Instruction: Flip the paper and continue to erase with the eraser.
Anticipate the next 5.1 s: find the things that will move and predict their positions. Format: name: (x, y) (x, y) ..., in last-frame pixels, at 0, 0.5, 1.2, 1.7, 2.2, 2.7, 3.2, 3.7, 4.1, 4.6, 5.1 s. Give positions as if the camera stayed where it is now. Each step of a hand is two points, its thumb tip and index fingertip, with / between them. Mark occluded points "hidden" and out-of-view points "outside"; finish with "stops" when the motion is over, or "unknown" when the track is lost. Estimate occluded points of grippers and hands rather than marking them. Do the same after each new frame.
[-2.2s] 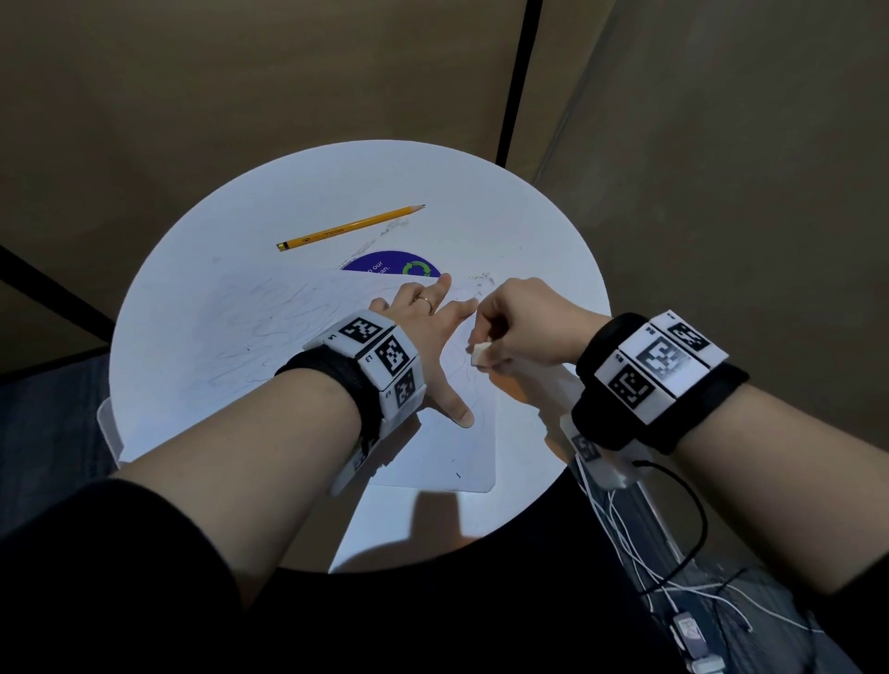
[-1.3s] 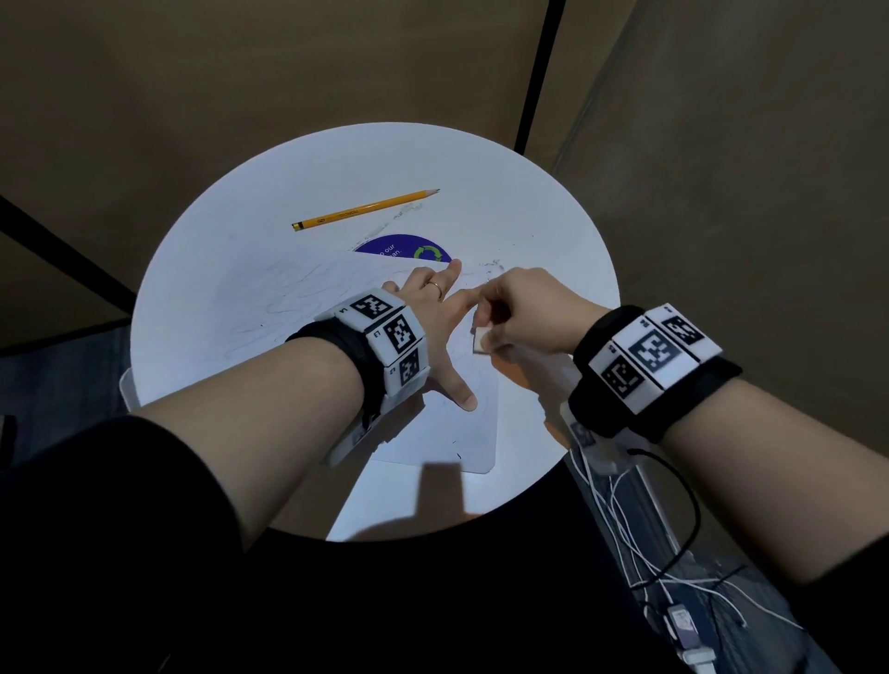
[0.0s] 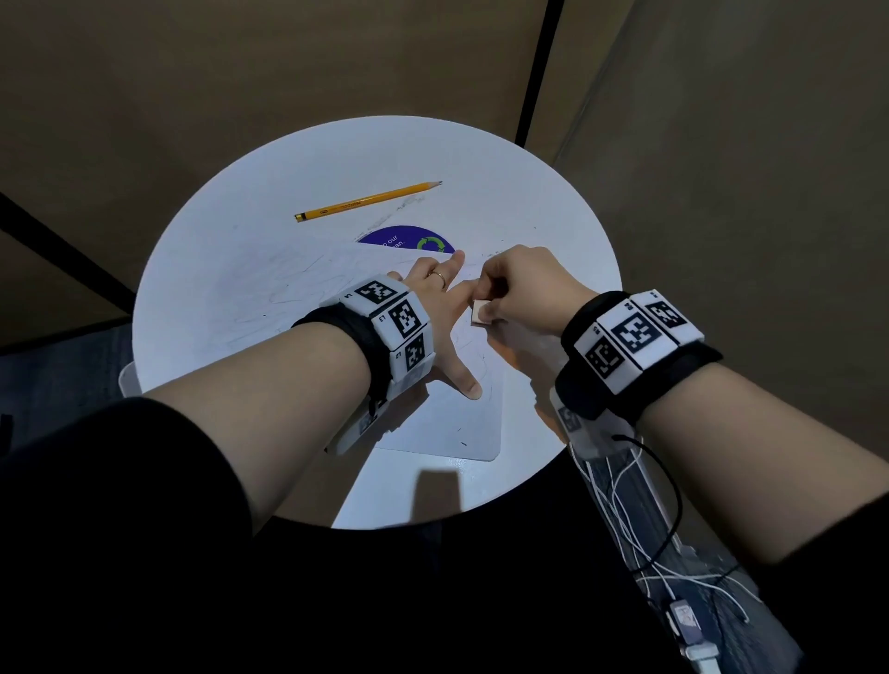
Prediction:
small white eraser: (481, 313) (478, 344) (485, 357) (483, 350) (482, 342) (485, 373) (485, 349) (487, 381) (494, 373) (500, 358) (505, 358)
white paper sheet with pencil scribbles: (344, 338) (344, 338) (344, 338) (344, 338) (344, 338) (344, 338) (344, 338) (344, 338) (348, 341) (356, 318) (356, 317)
left hand: (478, 389)/(478, 288) (477, 391)/(480, 288) (474, 395)/(485, 274) (473, 396)/(484, 277) (474, 395)/(484, 276) (473, 396)/(485, 275) (460, 447)/(483, 309) (455, 451)/(481, 308) (468, 445)/(493, 313) (494, 411)/(497, 307) (493, 415)/(497, 306)
right hand: (482, 311)/(485, 305) (475, 348)/(481, 340) (483, 362)/(490, 351) (488, 350)/(489, 344) (483, 341)/(487, 338) (489, 372)/(492, 364) (484, 343)/(490, 336) (484, 379)/(489, 374) (491, 372)/(493, 366) (498, 357)/(505, 347) (508, 359)/(511, 356)

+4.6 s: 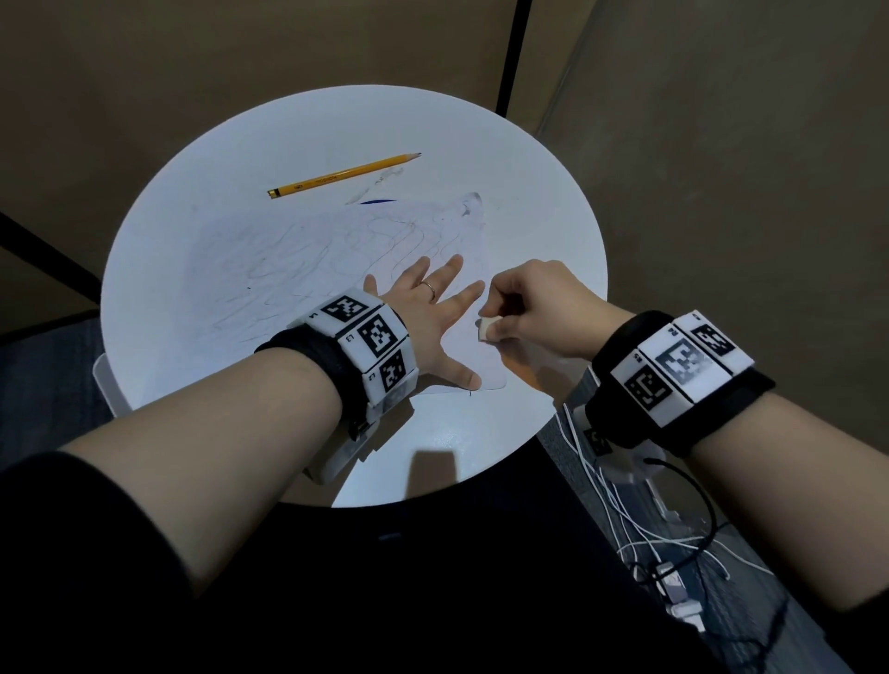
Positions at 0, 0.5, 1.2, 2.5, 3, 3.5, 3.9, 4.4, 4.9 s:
small white eraser: (486, 329) (491, 329) (492, 266) (458, 238) (456, 248) (457, 235) (451, 233) (455, 240) (457, 224)
white paper sheet with pencil scribbles: (338, 293) (337, 293) (338, 291) (357, 337) stops
left hand: (482, 383)/(482, 279) (480, 387)/(481, 278) (466, 324)/(454, 238) (455, 308)/(439, 241) (452, 317)/(447, 235) (451, 317)/(441, 233) (451, 317)/(438, 236) (452, 316)/(442, 230) (450, 319)/(438, 227)
right hand: (483, 328)/(491, 319) (493, 330)/(496, 327) (494, 266)/(490, 251) (459, 237)/(464, 232) (454, 254)/(459, 247) (458, 234)/(459, 229) (453, 237)/(458, 230) (458, 236)/(455, 229) (458, 228)/(460, 217)

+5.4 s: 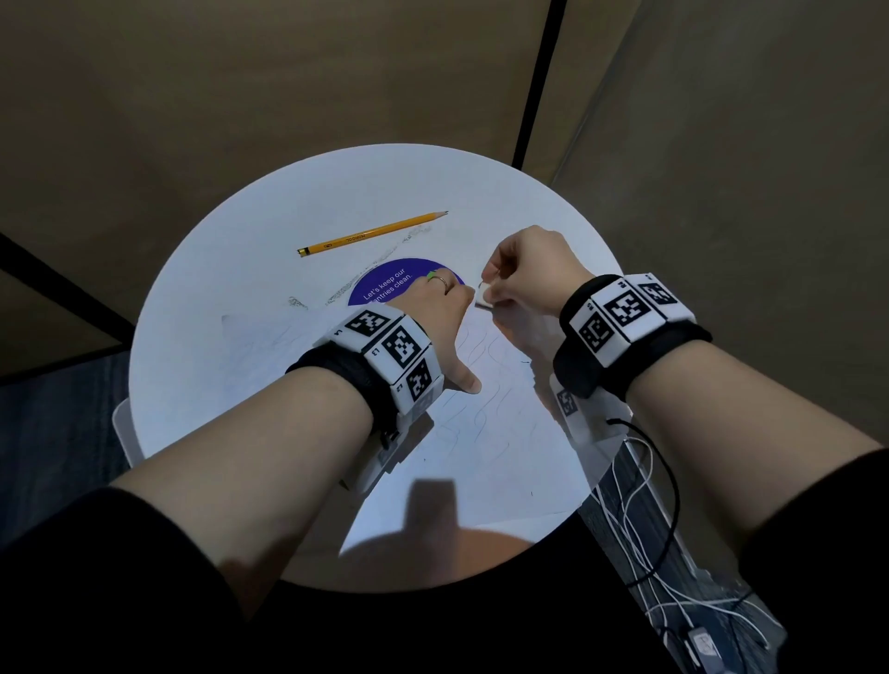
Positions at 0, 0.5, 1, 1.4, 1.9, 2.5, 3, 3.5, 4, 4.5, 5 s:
small white eraser: (483, 296) (495, 325) (510, 310) (520, 283) (515, 292) (509, 330) (501, 344) (499, 314) (492, 335) (488, 325) (498, 346)
left hand: (479, 379)/(465, 286) (480, 386)/(487, 296) (480, 388)/(471, 300) (487, 380)/(504, 310) (488, 382)/(508, 298) (487, 384)/(499, 314) (487, 385)/(496, 312) (485, 382)/(473, 289) (487, 384)/(473, 293) (486, 404)/(478, 303) (488, 407)/(495, 316)
right hand: (485, 292)/(485, 281) (500, 324)/(497, 320) (515, 312)/(513, 302) (527, 285)/(527, 278) (515, 290)/(516, 283) (506, 333)/(509, 324) (502, 341)/(502, 336) (503, 308)/(498, 295) (492, 329)/(486, 318) (490, 317)/(487, 311) (498, 342)/(503, 340)

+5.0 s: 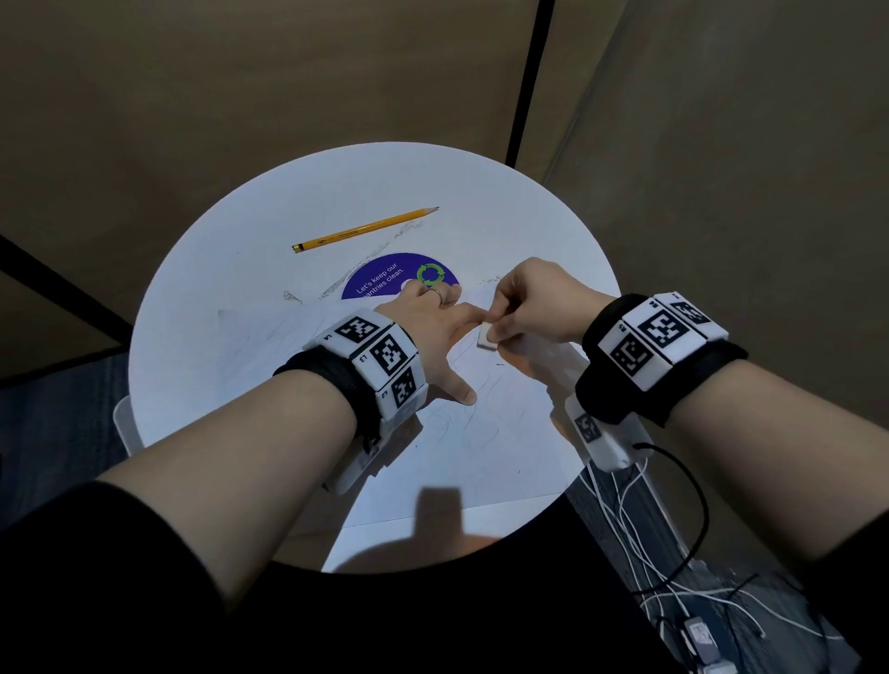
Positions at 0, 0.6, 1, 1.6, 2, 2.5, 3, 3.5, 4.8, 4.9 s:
small white eraser: (488, 336) (487, 343) (487, 335) (491, 332) (502, 320) (511, 342) (511, 324) (522, 357) (501, 345) (501, 345)
left hand: (478, 395)/(485, 308) (478, 398)/(471, 306) (478, 397)/(470, 322) (476, 398)/(474, 320) (479, 397)/(487, 315) (480, 404)/(486, 316) (483, 426)/(496, 315) (489, 431)/(502, 312) (488, 434)/(487, 328) (488, 433)/(494, 320)
right hand: (487, 332)/(492, 330) (487, 337)/(487, 332) (490, 330)/(485, 323) (492, 330)/(486, 322) (504, 318)/(499, 313) (516, 341)/(512, 334) (514, 319)/(508, 312) (523, 354)/(519, 346) (502, 340)/(495, 328) (498, 343)/(501, 334)

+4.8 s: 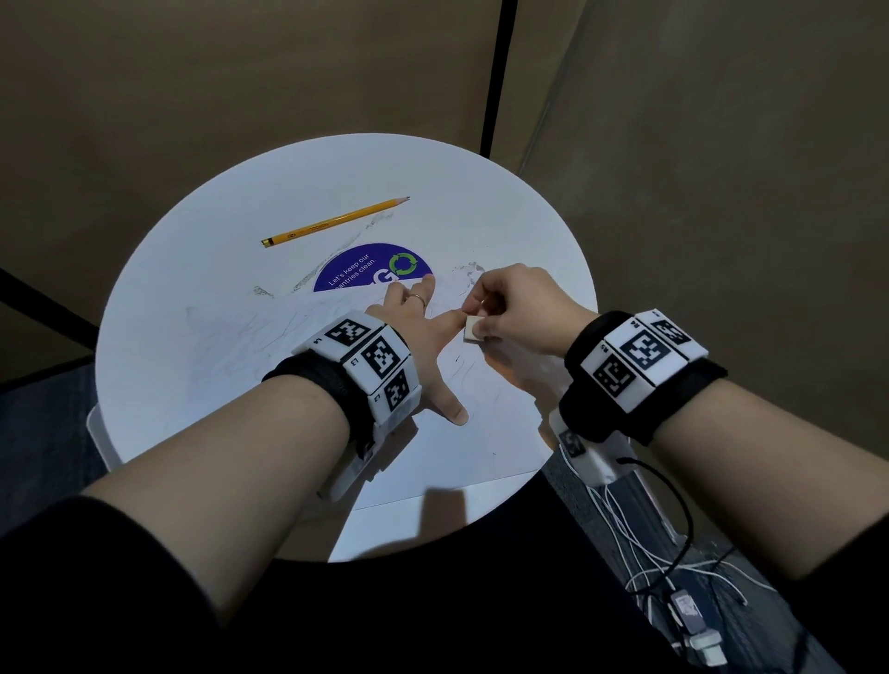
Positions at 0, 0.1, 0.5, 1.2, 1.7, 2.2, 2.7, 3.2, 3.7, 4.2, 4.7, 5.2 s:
small white eraser: (474, 328) (474, 328) (473, 328) (467, 328) (470, 361) (474, 338) (468, 379) (468, 350) (465, 385) (467, 353) (473, 391) (486, 355)
left hand: (465, 416)/(461, 313) (464, 416)/(467, 305) (451, 425)/(461, 311) stops
right hand: (475, 323)/(467, 312) (470, 327)/(473, 318) (467, 331)/(475, 321) (463, 333)/(473, 323) (469, 368)/(475, 351) (471, 342)/(482, 328) (467, 382)/(476, 364) (464, 352)/(471, 338) (461, 388)/(455, 372) (463, 356)/(470, 341) (472, 393)/(480, 377) (482, 361)/(491, 346)

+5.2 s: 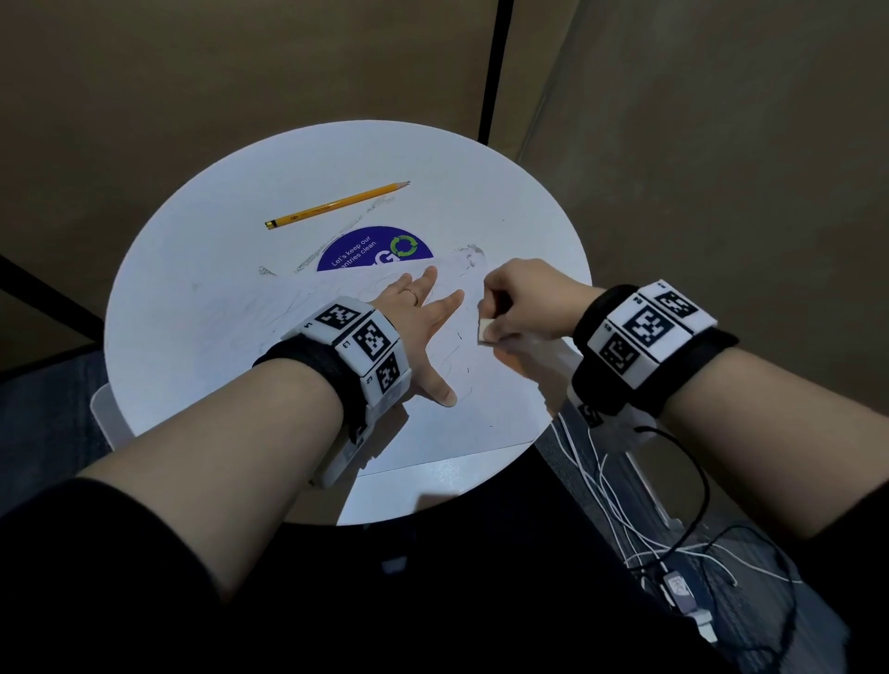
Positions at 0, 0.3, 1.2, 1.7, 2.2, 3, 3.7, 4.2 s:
small white eraser: (486, 331) (490, 337) (498, 377) (507, 370) (453, 273) (438, 264) (429, 274) (428, 258)
left hand: (450, 400)/(458, 287) (451, 401)/(459, 287) (451, 400)/(458, 287) (451, 393)/(439, 272) (423, 368)/(415, 266) stops
right hand: (482, 338)/(492, 322) (488, 348)/(496, 331) (500, 382)/(507, 363) (508, 374)/(510, 357) (455, 274)/(455, 263) (438, 262)/(439, 258) (427, 273)/(432, 264) (426, 255)/(430, 253)

